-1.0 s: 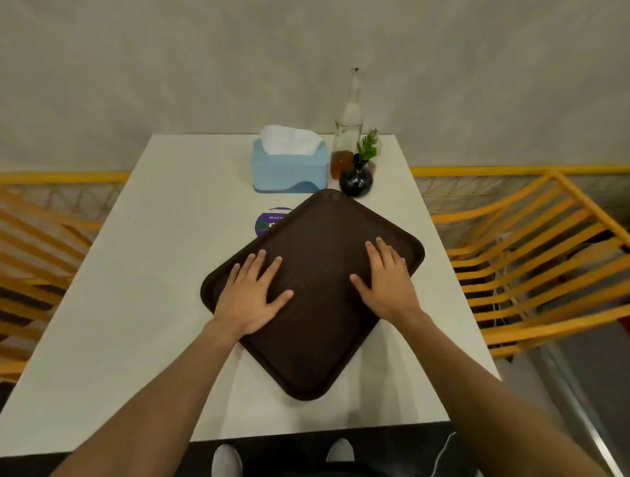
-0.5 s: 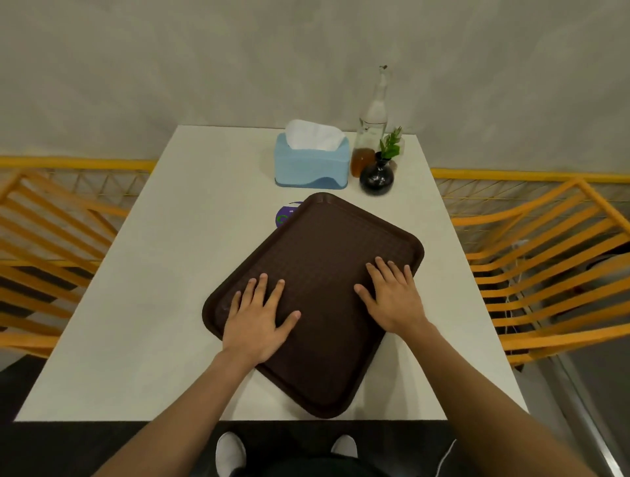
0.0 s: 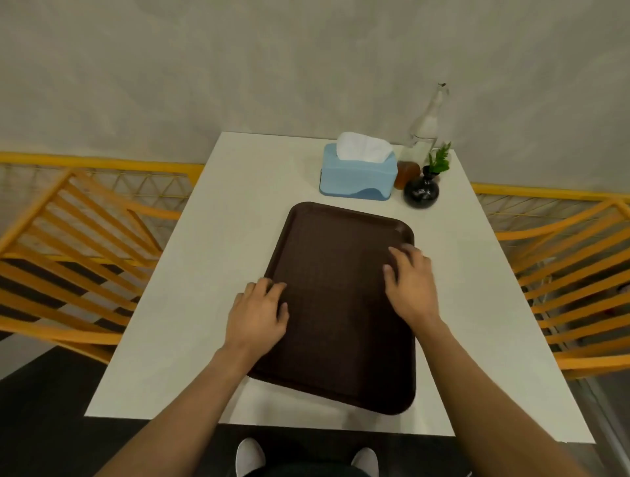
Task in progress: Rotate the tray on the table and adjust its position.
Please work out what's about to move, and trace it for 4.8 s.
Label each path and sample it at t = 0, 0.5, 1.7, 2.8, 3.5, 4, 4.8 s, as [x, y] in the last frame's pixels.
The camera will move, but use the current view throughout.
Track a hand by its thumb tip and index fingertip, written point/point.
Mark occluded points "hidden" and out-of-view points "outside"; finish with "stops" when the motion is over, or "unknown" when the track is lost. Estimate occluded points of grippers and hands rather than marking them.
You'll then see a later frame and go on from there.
dark brown plastic tray: [338, 300] [332, 299] [235, 265] [247, 265] [244, 262] [243, 262] [249, 253]
left hand: [285, 303]/[281, 283] [265, 279]/[261, 260] [179, 261]/[167, 240] [207, 268]/[187, 238] [204, 265]/[184, 235] [203, 263]/[183, 234] [303, 197]/[281, 166]
right hand: [389, 266]/[394, 250] [405, 303]/[414, 292] [296, 257]/[315, 239] [294, 267]/[322, 246] [290, 263]/[320, 243] [289, 262]/[319, 242] [361, 184]/[385, 167]

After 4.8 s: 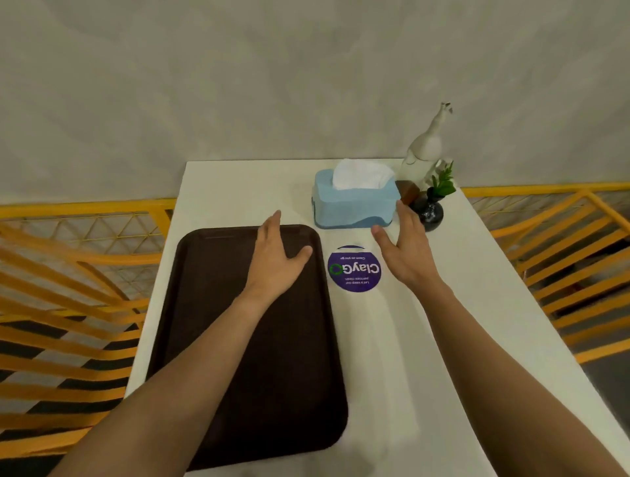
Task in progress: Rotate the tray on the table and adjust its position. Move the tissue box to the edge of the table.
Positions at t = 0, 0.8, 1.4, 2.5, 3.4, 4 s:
light blue tissue box: [356, 200] [359, 197] [332, 174] [215, 165] [220, 159] [219, 159]
left hand: [310, 247]/[277, 211] [349, 212]/[324, 198] [317, 187]/[295, 171] [197, 173]/[184, 166] [206, 174]/[183, 154] [203, 173]/[181, 154]
right hand: [375, 225]/[396, 201] [382, 210]/[400, 193] [360, 183]/[373, 171] [237, 169]/[253, 160] stops

